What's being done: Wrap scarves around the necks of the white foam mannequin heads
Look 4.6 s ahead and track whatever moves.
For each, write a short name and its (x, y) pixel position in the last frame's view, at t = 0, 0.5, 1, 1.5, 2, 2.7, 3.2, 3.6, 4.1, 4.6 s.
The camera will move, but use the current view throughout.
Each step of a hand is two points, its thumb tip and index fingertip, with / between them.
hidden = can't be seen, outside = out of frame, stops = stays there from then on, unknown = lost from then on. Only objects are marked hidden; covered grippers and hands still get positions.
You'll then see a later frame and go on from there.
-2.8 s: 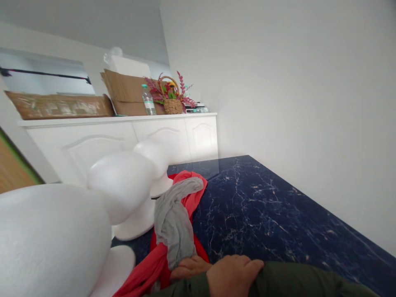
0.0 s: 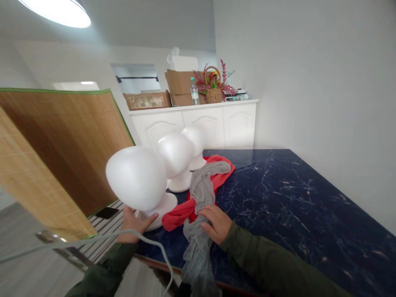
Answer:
white foam mannequin head: (142, 185) (191, 175) (234, 167) (246, 169) (265, 173) (267, 173) (254, 169) stops
gray scarf: (200, 206) (200, 206) (200, 206) (200, 206) (203, 206) (201, 193) (206, 206) (206, 203) (241, 232) (246, 232)
right hand: (202, 226)/(198, 215) (242, 210)/(235, 204) (263, 189)/(260, 186) (271, 188)/(269, 185) (275, 193)/(275, 192) (281, 197)/(283, 198) (277, 220)/(276, 221) (206, 232)/(206, 218) (313, 269)/(301, 246) (259, 255)/(261, 215)

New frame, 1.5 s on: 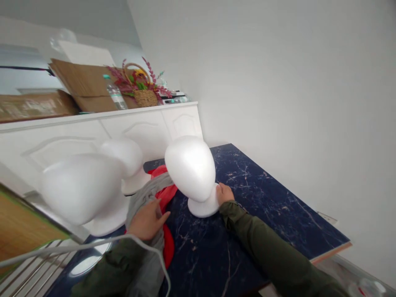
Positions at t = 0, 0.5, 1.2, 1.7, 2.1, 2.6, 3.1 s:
white foam mannequin head: (194, 175) (211, 173) (212, 174) (193, 177) stops
gray scarf: (147, 202) (109, 260) (36, 264) (89, 249) (108, 244) (163, 258) (110, 289)
left hand: (170, 211)/(164, 199) (131, 214)/(136, 214) (133, 245)/(142, 233) (128, 228)/(137, 211) (138, 232)/(144, 226) (151, 261)/(154, 259) (184, 229)/(188, 223)
right hand: (218, 186)/(218, 183) (222, 190)/(223, 189) (226, 193)/(228, 192) (220, 222)/(221, 223) (153, 274)/(152, 254) (255, 249)/(245, 232) (203, 278)/(201, 230)

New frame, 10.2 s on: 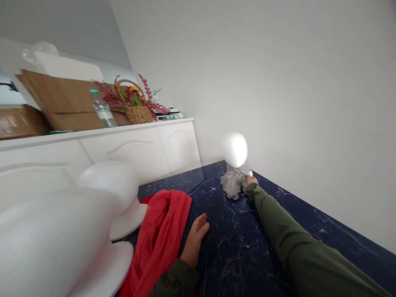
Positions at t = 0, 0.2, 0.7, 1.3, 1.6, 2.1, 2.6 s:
coral pink scarf: (160, 233) (160, 233) (160, 233) (161, 217) (157, 214) (199, 254) (224, 268)
left hand: (207, 224)/(206, 216) (209, 226)/(208, 217) (210, 228)/(210, 218) (155, 224)/(156, 226) (152, 212)/(156, 211) outside/(262, 296) (218, 234)/(215, 219)
right hand: (247, 173)/(248, 174) (246, 176)/(250, 174) (236, 190)/(239, 177) (214, 230)/(211, 217) (214, 222)/(214, 215) (227, 218)/(214, 220) (242, 226)/(226, 208)

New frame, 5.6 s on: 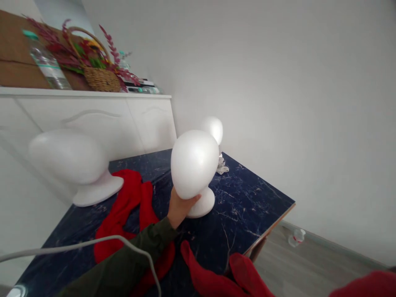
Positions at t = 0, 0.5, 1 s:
left hand: (199, 194)/(186, 177) (159, 261)/(167, 216) (149, 257)/(169, 233)

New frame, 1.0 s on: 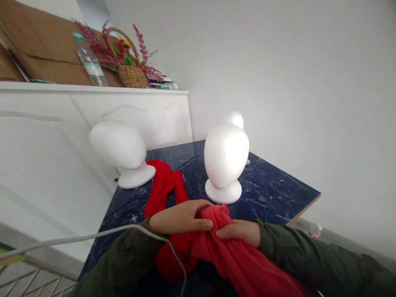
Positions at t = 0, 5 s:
coral pink scarf: (235, 252) (220, 201)
left hand: (212, 220)/(218, 206) (226, 196)/(230, 201)
right hand: (217, 236)/(203, 239) (229, 199)/(227, 200)

